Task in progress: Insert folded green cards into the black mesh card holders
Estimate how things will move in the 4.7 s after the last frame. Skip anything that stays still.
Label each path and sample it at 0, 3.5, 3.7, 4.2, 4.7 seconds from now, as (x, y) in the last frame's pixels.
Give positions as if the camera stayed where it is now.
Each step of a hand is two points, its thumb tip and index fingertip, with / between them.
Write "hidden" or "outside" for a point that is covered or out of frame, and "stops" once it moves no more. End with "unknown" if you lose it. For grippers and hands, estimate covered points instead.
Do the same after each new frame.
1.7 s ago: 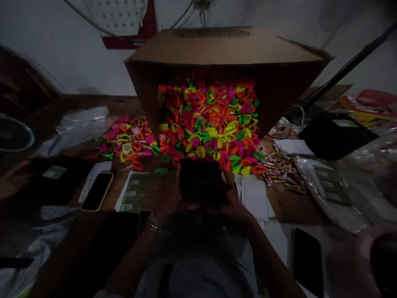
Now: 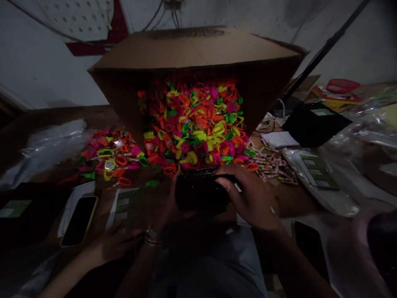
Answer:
stack of black mesh card holders: (202, 191) (200, 196) (198, 194) (195, 190) (227, 153)
left hand: (159, 226)/(157, 190) (204, 223)/(173, 175) (201, 218)/(178, 178) (178, 196)/(176, 188) (219, 147)/(225, 144)
right hand: (219, 179)/(215, 177) (208, 223)/(218, 173) (202, 218)/(219, 171) (197, 215)/(212, 175) (238, 166)/(243, 127)

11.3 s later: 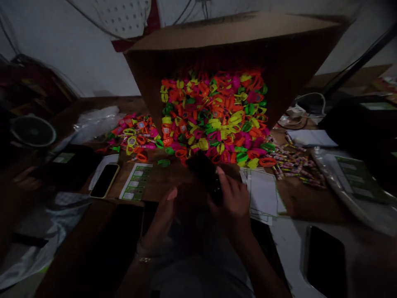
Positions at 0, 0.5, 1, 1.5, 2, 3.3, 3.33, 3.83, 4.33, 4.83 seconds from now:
stack of black mesh card holders: (205, 176) (181, 186) (181, 181) stops
white sheet of green labels: (136, 181) (136, 181) (136, 185) (184, 208) (200, 211) (201, 228) (201, 230) (202, 241) (202, 242) (194, 218)
right hand: (209, 193)/(215, 170) (177, 210)/(175, 193) (184, 210)/(182, 202) (185, 193)/(194, 167) (213, 200)/(212, 179) (219, 205)/(211, 189) (219, 207)/(211, 190) (217, 216)/(209, 197) (208, 233)/(197, 230) outside/(177, 297)

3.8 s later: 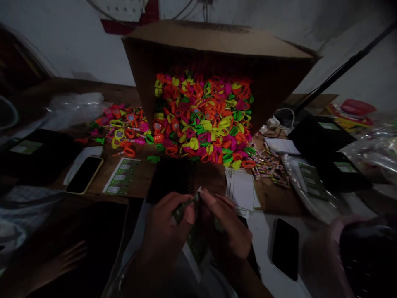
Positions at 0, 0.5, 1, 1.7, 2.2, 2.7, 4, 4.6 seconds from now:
white sheet of green labels: (196, 232) (190, 239) (180, 215) hidden hidden (159, 212) (192, 208) (199, 213)
green label card: hidden hidden (173, 261) (181, 180) (183, 179) (212, 185) hidden hidden
green label card: hidden hidden (200, 210) hidden hidden (164, 222) (203, 224) (200, 226)
black mesh card holder: hidden hidden hidden (177, 175) (179, 175) (209, 183) (212, 171) (212, 171)
left hand: (192, 204)/(195, 203) (191, 205)/(196, 211) (164, 195)/(165, 199) (177, 192)/(179, 180) (175, 191)/(175, 178) (161, 182)/(161, 174) (182, 171)/(180, 166) (196, 203)/(196, 209)
right hand: (210, 209)/(204, 192) (201, 225)/(190, 223) (178, 289)/(169, 286) (190, 175)/(190, 166) (194, 175)/(198, 168) (218, 189)/(221, 188) (199, 198)/(201, 186) (205, 193)/(198, 184)

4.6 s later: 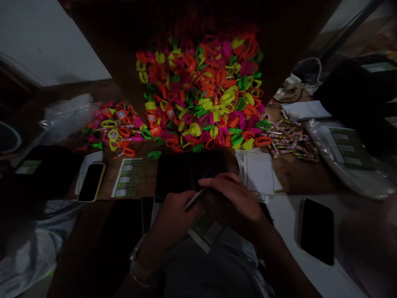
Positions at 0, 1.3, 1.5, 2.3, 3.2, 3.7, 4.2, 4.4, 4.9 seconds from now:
white sheet of green labels: (205, 223) (187, 190) (189, 188) hidden (194, 226) (171, 228) (180, 204) (178, 205) (180, 192)
green label card: hidden (183, 194) (186, 197) (214, 170) (210, 170) hidden hidden hidden hidden
green label card: (209, 231) (197, 184) (199, 180) hidden hidden (174, 230) (184, 206) (182, 206) (186, 199)
black mesh card holder: hidden hidden hidden hidden hidden (204, 174) (211, 177) (211, 170) (208, 168)
left hand: (203, 203)/(204, 207) (169, 181)/(177, 183) unknown
right hand: (211, 192)/(200, 183) (200, 235)/(186, 228) (190, 211)/(178, 204) (223, 170)/(227, 159) (218, 171)/(217, 162) (209, 173)/(214, 164) (231, 175)/(231, 171) (231, 177)/(230, 173) (192, 190)/(194, 174)

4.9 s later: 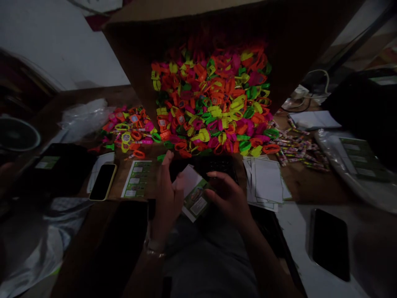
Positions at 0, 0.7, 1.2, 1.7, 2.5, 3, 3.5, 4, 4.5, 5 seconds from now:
white sheet of green labels: (192, 193) (199, 217) (212, 203) (185, 194) (187, 207) (187, 208) (194, 219) (225, 214) (252, 204) (265, 180)
green label card: (198, 200) (201, 198) (204, 196) (204, 220) (220, 174) (220, 174) (213, 182) stops
left hand: (186, 174)/(180, 156) (199, 191)/(204, 196) unknown
right hand: (204, 191)/(205, 176) (211, 204)/(197, 193) (201, 218)/(191, 207) (231, 215)/(224, 204) (226, 163)/(222, 154) (232, 165)/(231, 156) (232, 173)/(230, 167) (218, 227)/(212, 213) (258, 204)/(253, 194) (280, 168)/(280, 161)

